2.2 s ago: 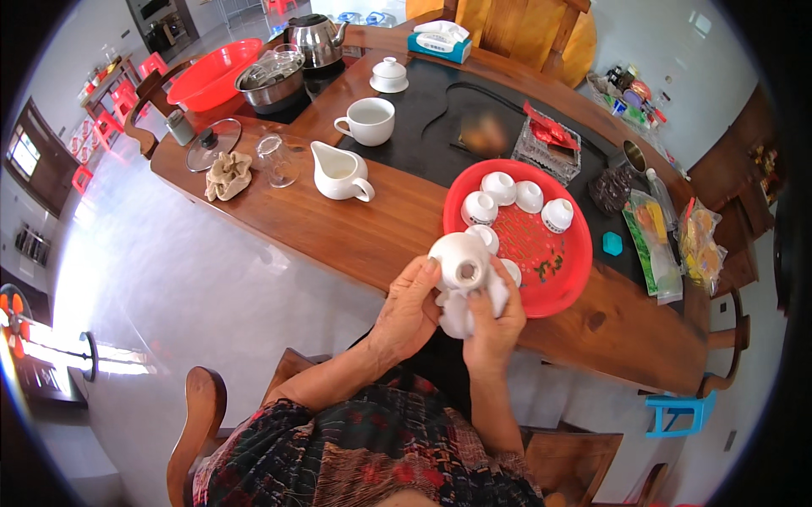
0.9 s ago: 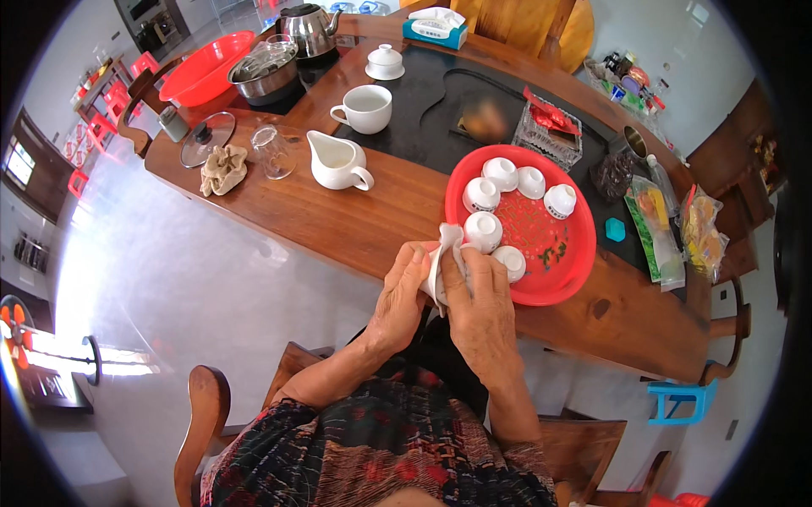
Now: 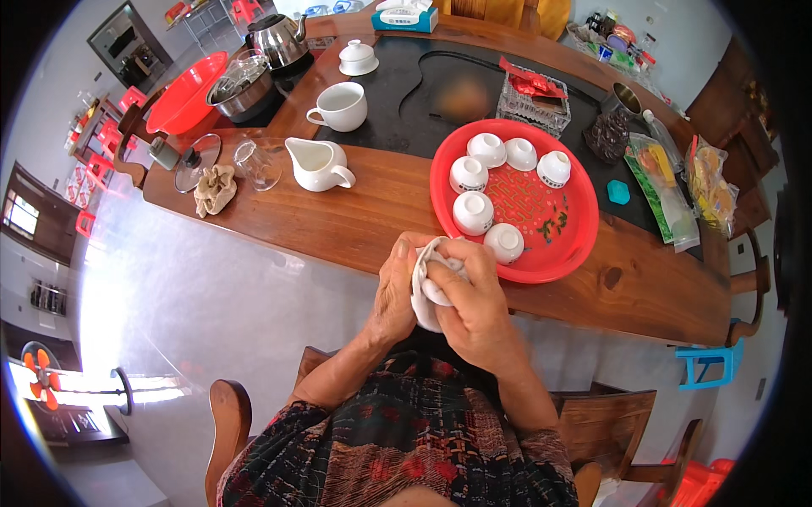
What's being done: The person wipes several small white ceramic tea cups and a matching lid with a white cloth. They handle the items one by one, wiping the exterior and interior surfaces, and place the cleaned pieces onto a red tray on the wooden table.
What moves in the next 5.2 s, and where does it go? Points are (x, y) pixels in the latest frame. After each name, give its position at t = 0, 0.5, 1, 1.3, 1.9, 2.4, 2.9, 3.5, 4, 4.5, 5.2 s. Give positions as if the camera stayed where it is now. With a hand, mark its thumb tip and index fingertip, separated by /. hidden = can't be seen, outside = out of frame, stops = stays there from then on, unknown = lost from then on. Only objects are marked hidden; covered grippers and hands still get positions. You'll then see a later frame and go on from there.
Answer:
white ceramic tea strainer: (420, 273) (421, 257) (430, 264) (436, 269) (449, 281) (434, 286) (431, 274) (403, 250) (412, 247) (410, 227) (418, 242)
white wiping cloth: (431, 286) (422, 317) (430, 275) (439, 273) (473, 271) (458, 255) (454, 257) (429, 249) (430, 314) (419, 279) (435, 312)
left hand: (408, 240)/(438, 245) (397, 236)/(433, 251) (407, 254)/(425, 249) (435, 297)/(439, 242) (471, 320)/(447, 256) (445, 327)/(438, 255) (458, 292)/(444, 245) (394, 249)/(413, 221) (366, 232)/(407, 222) (400, 242)/(428, 227) (399, 224)/(416, 206)
right hand: (435, 297)/(425, 265) (432, 324)/(424, 291) (431, 288)/(442, 251) (453, 288)/(457, 265) (444, 281)/(455, 255) (450, 284)/(465, 245) (453, 280)/(468, 256) (447, 272)/(449, 242) (448, 318)/(441, 288) (416, 297)/(430, 262) (439, 289)/(420, 292)

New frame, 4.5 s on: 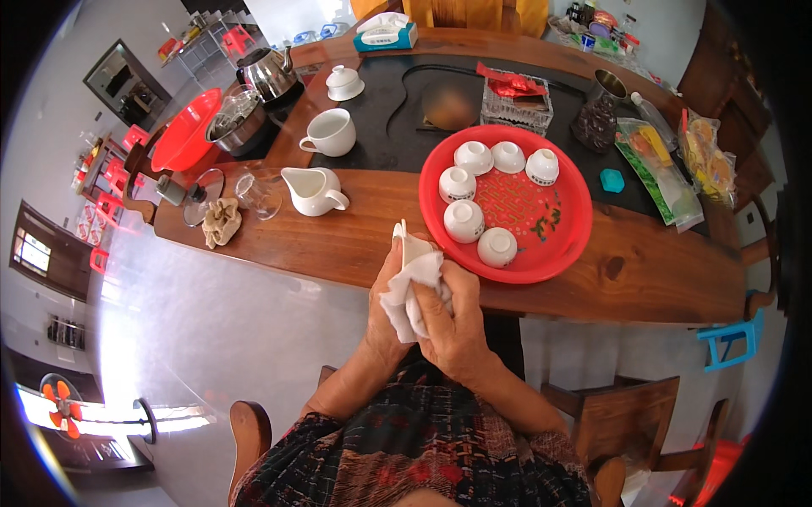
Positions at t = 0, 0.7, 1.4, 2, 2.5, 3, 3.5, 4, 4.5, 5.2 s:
white ceramic tea strainer: (401, 241) (409, 254) (424, 242) (404, 228) (401, 219) (397, 214) stops
white wiping cloth: (412, 289) (433, 320) (490, 322) (485, 309) (489, 308) (488, 306) (490, 307) (489, 309) (502, 316) (526, 325)
left hand: (393, 256)/(418, 239) (387, 239)/(405, 220) (424, 268)/(409, 216) (415, 243)/(398, 212) (411, 241)/(385, 222) (407, 236)/(391, 225) (399, 234)/(360, 209) (309, 147)/(306, 130) (318, 107)/(312, 90) (359, 105)/(343, 67)
right hand: (413, 307)/(420, 272) (435, 298)/(417, 301) (488, 310)/(481, 290) (487, 299)/(480, 276) (490, 295)/(485, 271) (488, 294)/(481, 273) (492, 296)/(481, 279) (491, 301)/(481, 280) (503, 300)/(494, 293) (499, 302)/(501, 324)

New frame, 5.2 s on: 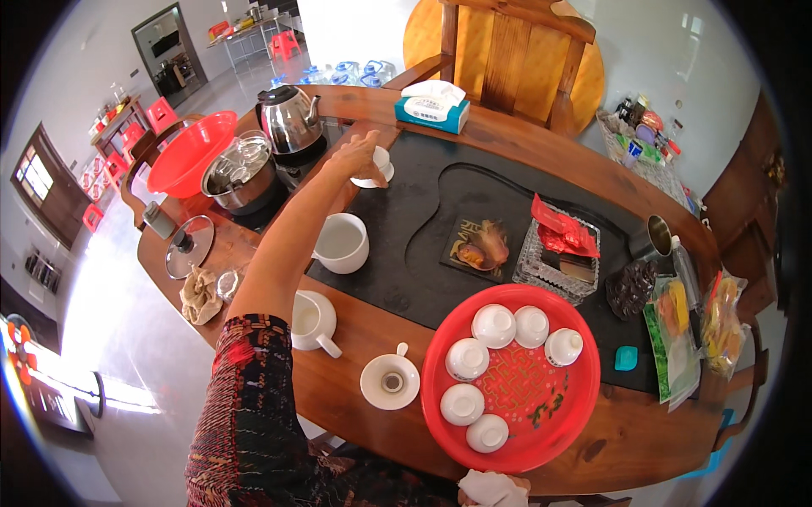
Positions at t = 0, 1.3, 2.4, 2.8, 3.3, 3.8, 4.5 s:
white wiping cloth: (492, 489) (514, 499) (547, 467) outside hidden hidden hidden
white gaiwan lid: (378, 156) (393, 314) (476, 466) (590, 464) (601, 448) (435, 390) (400, 373)
white gaiwan bowl with saucer base: (376, 174) (428, 336) (502, 466) (618, 499) outside (601, 501) (591, 492)
left hand: (382, 190)/(376, 134) (429, 360)/(436, 285) (481, 499)/(505, 432) (572, 486)/(607, 447) (578, 467)/(612, 434) (448, 409)/(446, 365) (406, 395)/(407, 345)
right hand: (473, 464)/(469, 481) (529, 484)/(503, 474) (536, 465)/(553, 453) (637, 497)/(642, 485) outside/(634, 496) (614, 506)/(624, 482) (604, 500)/(618, 468)

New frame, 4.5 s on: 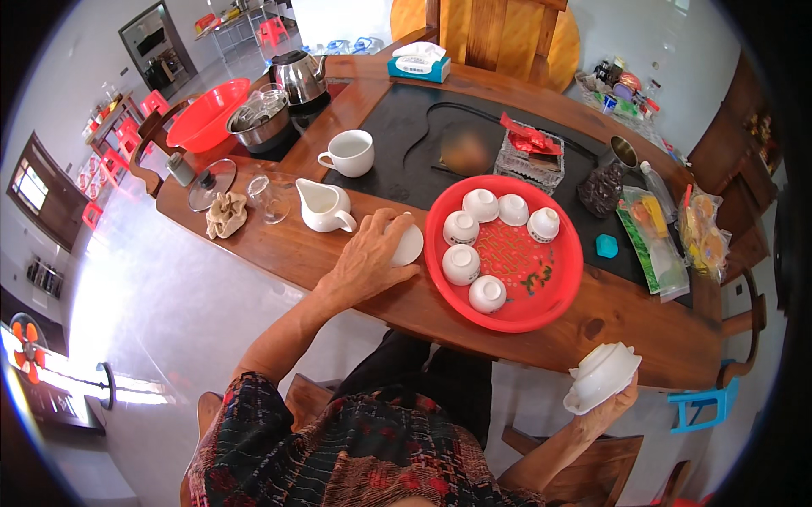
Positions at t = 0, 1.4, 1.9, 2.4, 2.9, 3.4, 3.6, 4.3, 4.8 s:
white wiping cloth: hidden (488, 330) (436, 334) (445, 330) (429, 307) (491, 324) (509, 320) (468, 328) (430, 368)
white gaiwan bowl with saucer base: (601, 376) (448, 329) (430, 303) (433, 320) (443, 327) (454, 334) (461, 313) (421, 304) (395, 294)
left hand: (412, 270)/(410, 217) (416, 301)/(464, 288) (408, 307)/(448, 289) (440, 339)/(449, 292) (455, 338)/(455, 279) (460, 357)/(468, 297) (446, 319)/(455, 277) (458, 309)/(466, 278) (425, 289)/(415, 255)
right hand: (616, 372)/(622, 346) (494, 328)/(507, 304) (441, 358)/(445, 325) (433, 354)/(429, 331) (447, 328)/(453, 296) (466, 340)/(472, 310) (494, 326)/(512, 300) (441, 330)/(485, 286) (395, 355)/(419, 320)

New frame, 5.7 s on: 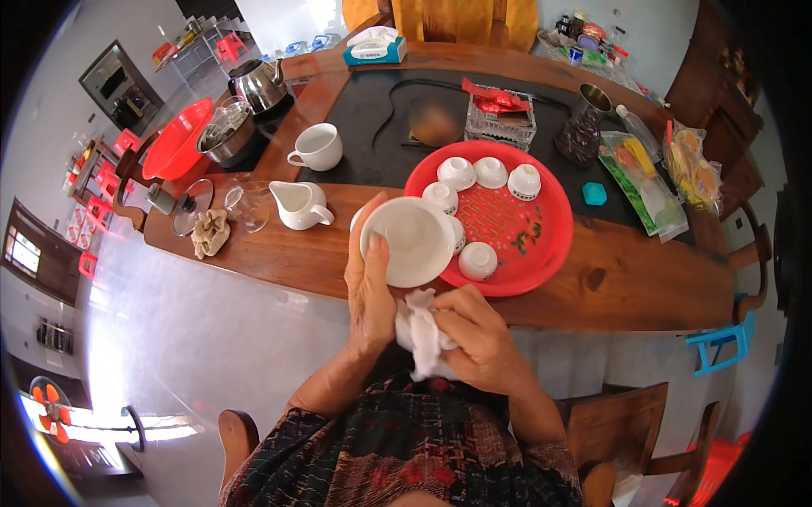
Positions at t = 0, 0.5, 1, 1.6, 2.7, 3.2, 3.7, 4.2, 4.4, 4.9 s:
white wiping cloth: (422, 333) (487, 288) (502, 263) (455, 305) (479, 255) (484, 257) (480, 269) (476, 291) (477, 287) (453, 300)
white gaiwan bowl with saucer base: (407, 242) (439, 257) (445, 284) (425, 332) (450, 293) (436, 285) (437, 285) (439, 300) (443, 300) (424, 326)
left hand: (377, 236)/(384, 201) (411, 235)/(439, 224) (424, 254)/(447, 246) (441, 270)/(467, 265) (457, 318)/(464, 290) (421, 300)/(440, 271) (423, 301)/(441, 271) (436, 326)/(451, 295) (445, 333)/(456, 294) (452, 354)/(457, 316)
right hand: (448, 335)/(437, 309) (471, 293)/(492, 250) (510, 289)/(516, 246) (461, 313)/(467, 291) (481, 257)/(481, 253) (466, 287)/(481, 269) (473, 283)/(482, 259) (474, 286)/(477, 267) (473, 283)/(476, 265) (447, 309)/(453, 290)

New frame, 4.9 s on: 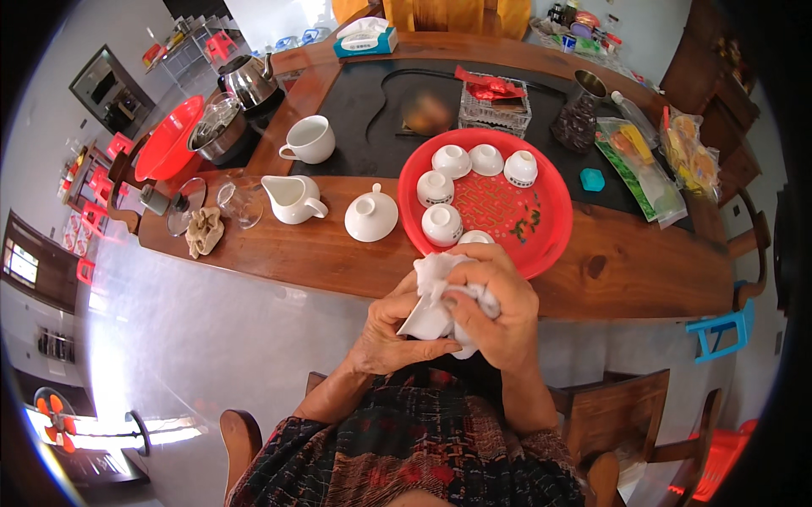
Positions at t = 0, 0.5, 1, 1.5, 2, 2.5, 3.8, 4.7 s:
white wiping cloth: (454, 292) (397, 312) (423, 296) (458, 287) (451, 308) (450, 294) (474, 290) (417, 318)
white gaiwan bowl with saucer base: (425, 318) (437, 272) (421, 269) (418, 281) (421, 278) (416, 276) (435, 281) (443, 279)
left hand: (455, 347)/(458, 308) (447, 341)/(445, 301) (383, 284)/(428, 262) (390, 284)/(428, 253) (369, 264)/(432, 248) (377, 271)/(425, 246) (425, 308)/(439, 280) (434, 324)/(448, 306)
right hand: (449, 301)/(454, 281) (418, 326)/(421, 312) (426, 321)/(432, 308) (450, 301)/(460, 283) (451, 315)/(458, 304) (449, 304)/(454, 287) (464, 295)/(475, 275) (443, 320)/(440, 305)

